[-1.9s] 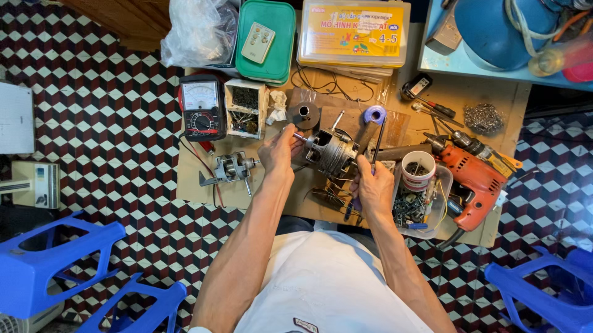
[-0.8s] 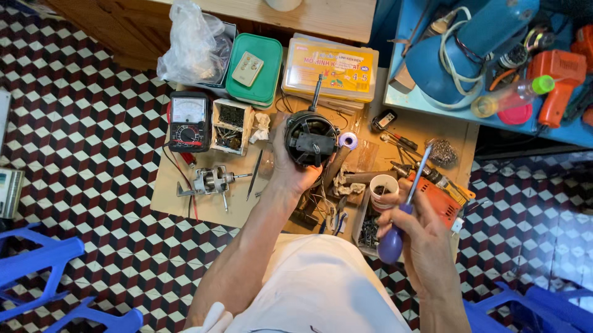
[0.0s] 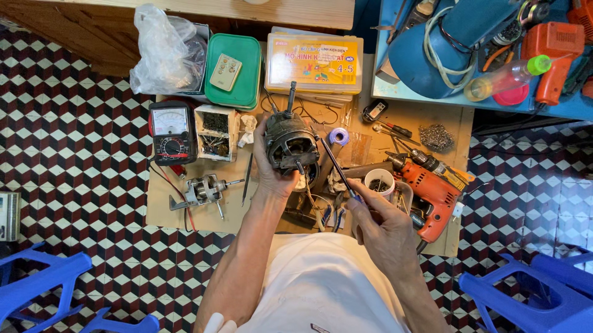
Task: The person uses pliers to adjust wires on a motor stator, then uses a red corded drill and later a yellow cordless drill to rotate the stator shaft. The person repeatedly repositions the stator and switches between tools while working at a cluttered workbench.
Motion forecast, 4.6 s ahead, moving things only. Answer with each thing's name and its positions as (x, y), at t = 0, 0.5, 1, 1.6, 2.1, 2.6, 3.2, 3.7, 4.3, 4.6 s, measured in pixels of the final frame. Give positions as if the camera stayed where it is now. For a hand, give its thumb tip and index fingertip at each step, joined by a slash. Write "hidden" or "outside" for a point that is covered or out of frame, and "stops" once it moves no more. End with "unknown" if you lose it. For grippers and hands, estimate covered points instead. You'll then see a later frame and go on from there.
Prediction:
gray metal fan motor stator: (291, 145) (288, 146) (292, 148) (286, 151) (285, 152) (289, 158) (304, 163) (303, 168) (312, 167) (312, 167)
purple-handled screwdriver: (357, 199) (352, 200) (357, 208) (347, 228) (349, 230) (384, 238) (376, 237) (387, 228) (356, 230) (326, 198)
left hand: (264, 119)/(287, 116) (259, 122)/(287, 119) (258, 118)/(285, 114) (257, 122)/(283, 114) (256, 124)/(283, 117) (269, 133)/(282, 130) (281, 139)/(287, 137) (327, 152)/(324, 145) (321, 143)/(325, 127) (284, 178)/(276, 156)
right hand: (351, 205)/(348, 183) (346, 206)/(343, 184) (344, 211)/(347, 186) (348, 215)/(336, 200) (352, 214)/(331, 203) (384, 223)/(368, 218) (379, 226)/(371, 218) (390, 222)/(384, 214) (351, 231)/(352, 222) (375, 227)/(380, 217)

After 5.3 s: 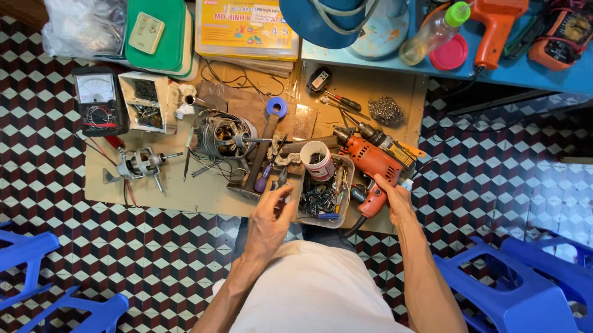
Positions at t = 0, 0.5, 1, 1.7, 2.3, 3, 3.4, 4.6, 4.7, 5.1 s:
red corded drill: (374, 162) (421, 168) (383, 202) (357, 186) (343, 180) (332, 182) (330, 182) (323, 186) (321, 183) (318, 183)
left hand: (294, 202)/(291, 186) (360, 171)/(352, 167) (330, 135)/(349, 134) (268, 144)/(278, 133) (275, 138)/(282, 134) (267, 137)/(280, 129) (265, 140)/(280, 133) (286, 124)/(308, 126) (289, 124)/(312, 126) (293, 126)/(300, 136)
right hand: (380, 176)/(379, 180) (420, 184)/(411, 180) (400, 186)/(381, 166) (392, 167)/(377, 154) (379, 162)/(362, 151) (370, 166)/(352, 157) (376, 153)/(354, 149) (367, 153)/(350, 152) stops

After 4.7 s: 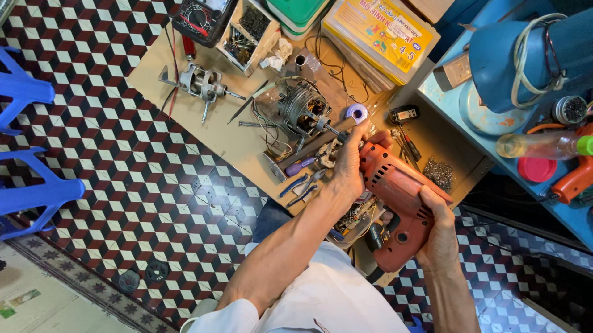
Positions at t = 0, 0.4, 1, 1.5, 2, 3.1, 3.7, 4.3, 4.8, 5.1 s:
left hand: (364, 120)/(381, 134) (367, 123)/(364, 136) (366, 124)/(362, 138) (366, 125)/(363, 137) (367, 124)/(370, 138) (366, 125)/(368, 142) (361, 127)/(366, 132) (330, 71)/(333, 91) stops

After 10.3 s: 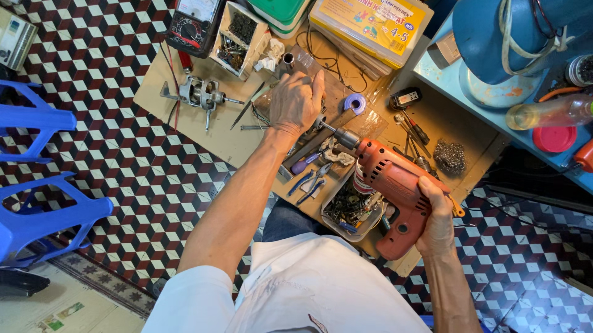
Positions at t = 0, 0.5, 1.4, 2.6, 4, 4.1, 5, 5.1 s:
left hand: (323, 76)/(317, 100) (323, 76)/(320, 99) (323, 75)/(319, 100) (324, 75)/(320, 99) (323, 76)/(320, 100) (324, 77)/(320, 101) (320, 77)/(318, 94) (291, 70)/(304, 76)

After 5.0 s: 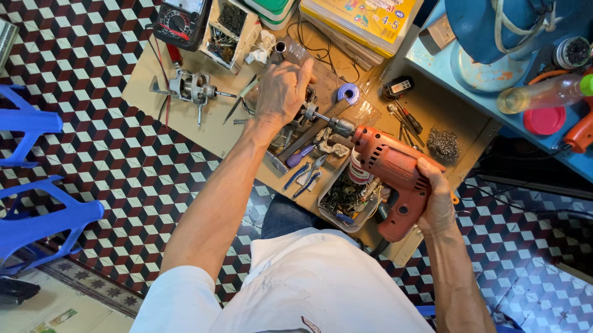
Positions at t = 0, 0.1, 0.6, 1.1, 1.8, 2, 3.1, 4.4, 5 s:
red corded drill: (397, 165) (397, 163) (391, 159) (392, 165) (392, 163) (393, 164) (388, 163) (380, 166) (383, 165)
left hand: (308, 64)/(307, 82) (280, 56)/(292, 64) (276, 143)/(253, 109) (305, 128)/(312, 85) (306, 128)/(310, 82) (306, 129)/(310, 83) (330, 162)/(325, 154) (367, 189)/(370, 185) (340, 100)/(348, 113)
right hand: (424, 161)/(400, 153) (425, 161)/(400, 153) (418, 158)/(391, 150) (418, 161)/(397, 153) (414, 160)/(397, 153) (417, 160)/(402, 152) (419, 159)/(397, 155) (406, 163)/(390, 155) (412, 163)/(396, 156)

